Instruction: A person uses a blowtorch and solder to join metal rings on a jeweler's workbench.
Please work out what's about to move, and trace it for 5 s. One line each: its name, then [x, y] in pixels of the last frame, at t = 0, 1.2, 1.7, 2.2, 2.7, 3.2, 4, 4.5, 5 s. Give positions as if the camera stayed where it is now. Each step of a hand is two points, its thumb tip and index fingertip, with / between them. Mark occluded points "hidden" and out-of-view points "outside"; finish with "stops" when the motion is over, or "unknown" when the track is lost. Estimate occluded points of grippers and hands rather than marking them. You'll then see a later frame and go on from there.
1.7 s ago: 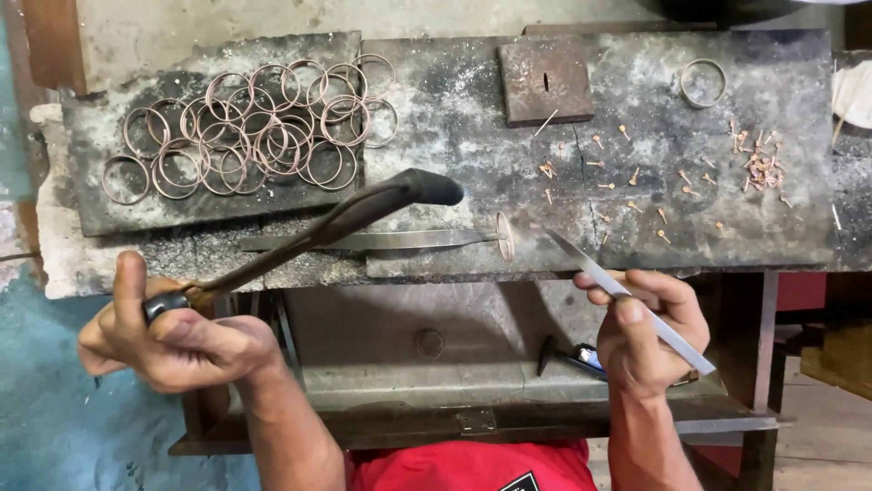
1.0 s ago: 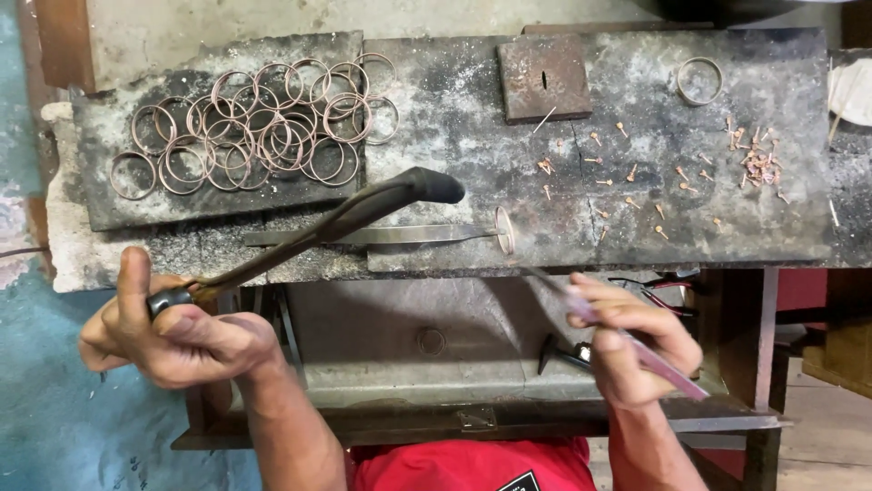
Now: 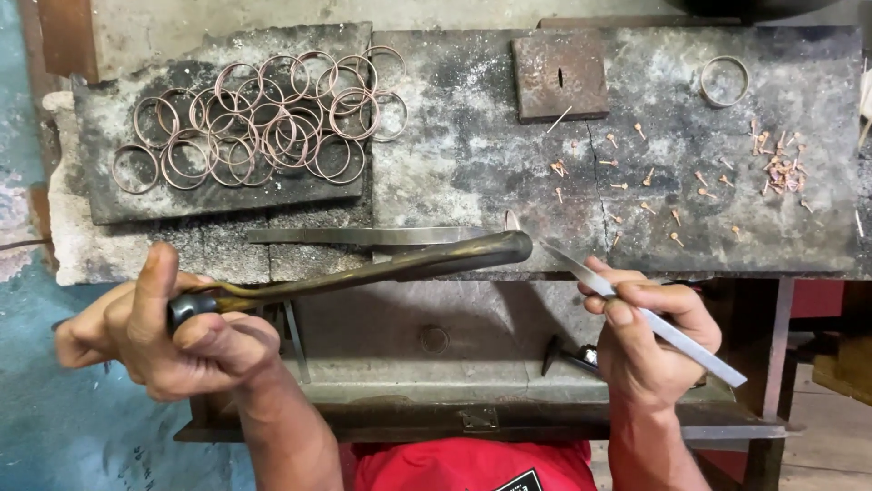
straight steel tweezers: [643, 314] [644, 295] stops
right hand: [616, 314]/[630, 297] [617, 297]/[628, 278] stops

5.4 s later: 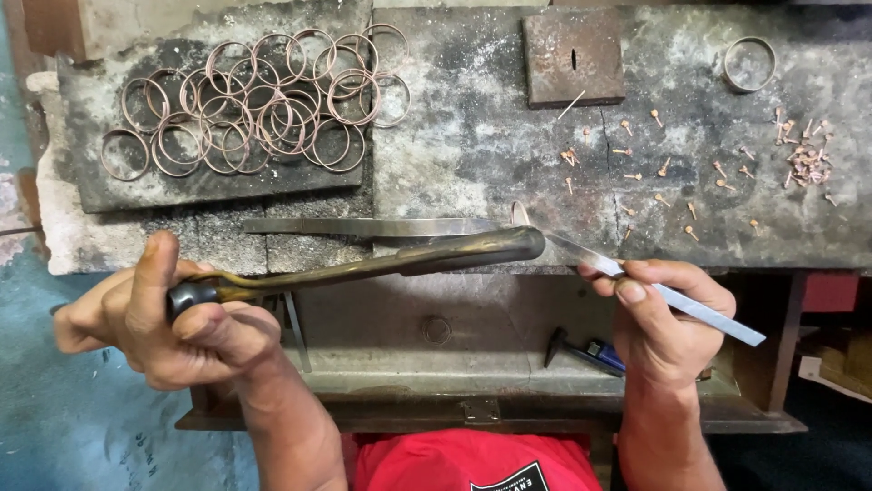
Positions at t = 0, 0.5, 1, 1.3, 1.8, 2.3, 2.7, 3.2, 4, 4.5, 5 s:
brass blowtorch: [360, 269] [360, 269] [337, 246] [311, 229] [361, 263] [366, 266] [371, 265] [371, 267] [371, 270] [368, 268] [285, 203]
left hand: [196, 322]/[171, 242] [196, 321]/[171, 242] [174, 317]/[137, 243] [149, 314]/[158, 250] [192, 332]/[158, 249] [196, 332]/[166, 249] [203, 329]/[173, 246] [202, 330]/[173, 244] [203, 332]/[172, 247] [201, 330]/[170, 248] [148, 327]/[66, 252]
right hand: [626, 289]/[637, 270] [626, 291]/[637, 272] [626, 291]/[635, 272] [625, 291]/[635, 271] [635, 292]/[641, 273] [630, 290]/[639, 269] [629, 290]/[638, 269] [629, 290]/[639, 270] [629, 289]/[638, 269] [629, 291]/[638, 275] [641, 288]/[655, 264]

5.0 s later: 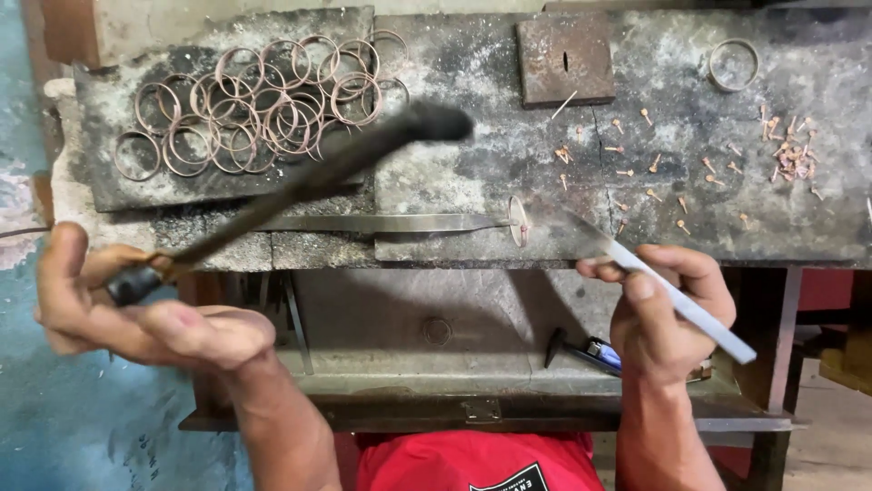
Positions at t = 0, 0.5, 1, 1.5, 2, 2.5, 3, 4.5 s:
brass blowtorch: [289, 195] [342, 74] [490, 94] [488, 71] [490, 85] [492, 82] [493, 100] [340, 243]
straight steel tweezers: [659, 285] [626, 293] [654, 319] [561, 347] [642, 309] [641, 276] [648, 276] [573, 362]
copper ring: [518, 221] [518, 221] [559, 225] [521, 239] [518, 227] [515, 225] [521, 224] [523, 226]
left hand: [157, 311]/[79, 239] [320, 196]/[317, 198] [432, 209]/[387, 223] [424, 211]/[394, 216] [430, 209]/[390, 220] [432, 219]/[397, 217] [435, 212]/[391, 217] [230, 365]/[205, 304]
right hand: [635, 279]/[648, 256] [581, 272]/[597, 254] [631, 285]/[644, 278] [545, 315]/[553, 310] [622, 283]/[609, 269] [602, 254]/[594, 248] [610, 257]/[603, 251] [555, 334]/[569, 325]

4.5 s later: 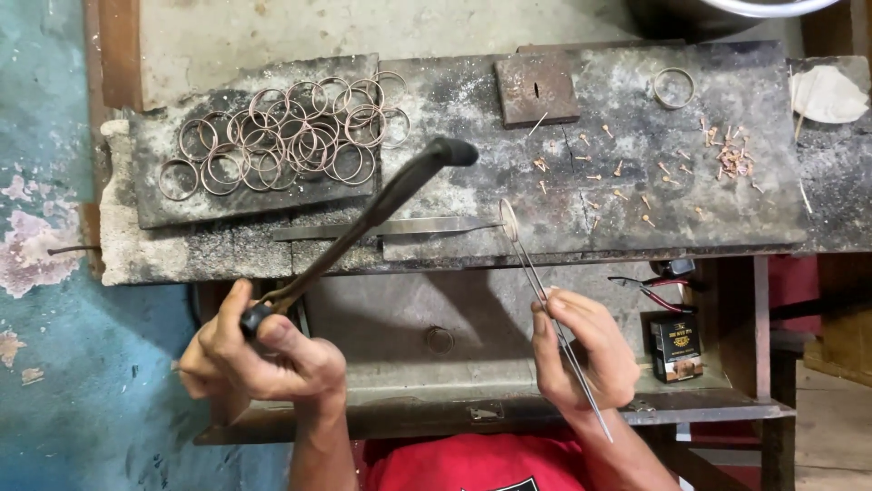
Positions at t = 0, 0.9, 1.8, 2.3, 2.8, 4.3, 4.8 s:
brass blowtorch: [354, 233] [318, 196] [377, 257] [377, 256] [377, 253] [330, 217] [307, 214]
straight steel tweezers: [560, 337] [641, 187] [616, 279] [614, 280] [613, 282] [661, 224] [646, 177]
left hand: [266, 329]/[241, 288] [214, 267]/[195, 242] [255, 301]/[220, 242] [254, 300]/[223, 241] [250, 298]/[218, 240] [214, 291]/[172, 243] [203, 286]/[165, 236]
right hand: [542, 314]/[554, 304] [602, 160]/[607, 149] [598, 281]/[610, 267] [594, 284]/[607, 271] [590, 286]/[605, 269] [628, 202]/[635, 193] [601, 157]/[609, 149]

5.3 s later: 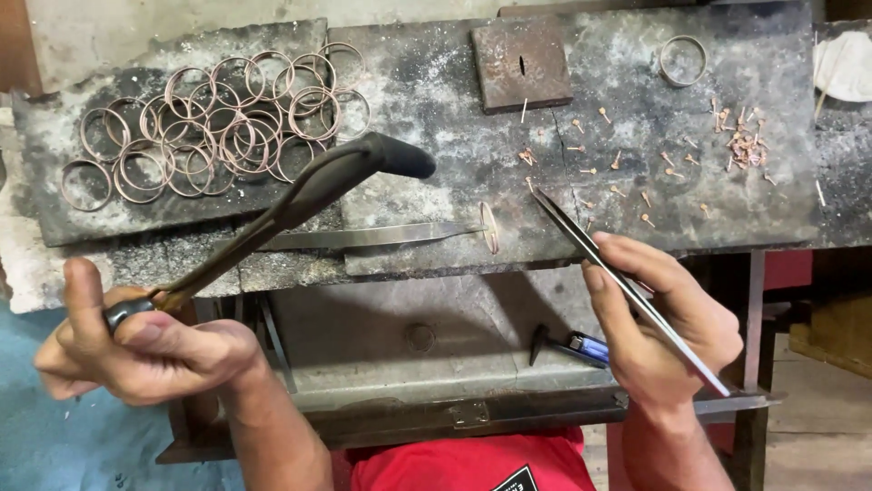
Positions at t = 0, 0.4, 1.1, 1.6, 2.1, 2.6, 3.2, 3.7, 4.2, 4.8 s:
brass blowtorch: [262, 229] [266, 228] [263, 235] [269, 237] [267, 237] [268, 233] [269, 233] [272, 236] [292, 254] [313, 264]
straight steel tweezers: [629, 292] [623, 300] [613, 311] [574, 319] [569, 322] [563, 318] [614, 314] [618, 318] [597, 324] [581, 323]
small copper pin: [530, 184] [529, 191] hidden hidden hidden hidden hidden hidden [523, 221] [523, 221]
left hand: [127, 329]/[75, 266] [134, 326]/[84, 260] [125, 327]/[76, 264] [129, 331]/[83, 263] [126, 333]/[84, 263] [127, 328]/[82, 264] [130, 329]/[90, 259] [131, 332]/[88, 265] [132, 345]/[94, 272] [154, 347]/[121, 277]
right hand: [595, 263]/[608, 252] [587, 271]/[594, 262] [567, 297]/[573, 286] [570, 326]/[569, 298] [563, 325]/[562, 301] [558, 321]/[556, 300] [599, 309]/[601, 287] [610, 318]/[610, 270] [574, 296]/[583, 302] [563, 295]/[571, 290]

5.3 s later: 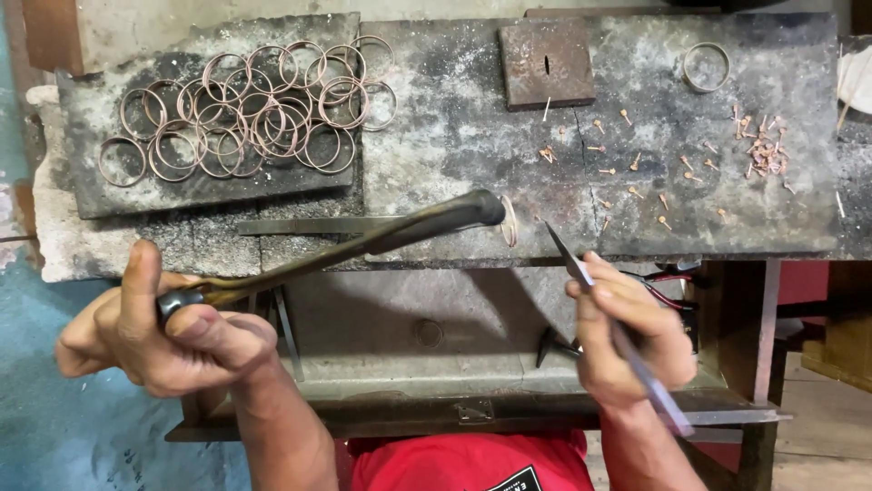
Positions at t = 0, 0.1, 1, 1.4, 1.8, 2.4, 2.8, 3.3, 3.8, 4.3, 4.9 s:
brass blowtorch: [334, 254] [343, 264] [362, 270] [361, 267] [363, 268] [360, 272] stops
straight steel tweezers: [614, 327] [638, 315] [621, 301] [621, 302] [624, 297] stops
left hand: [180, 321]/[148, 251] [187, 322]/[157, 250] [201, 327]/[168, 250] [201, 322]/[169, 250] [206, 320]/[174, 249] [201, 324]/[162, 255] stops
right hand: [588, 294]/[599, 297] [611, 304]/[630, 296] [601, 293]/[617, 283] [599, 294]/[614, 284] [599, 293]/[613, 280] stops

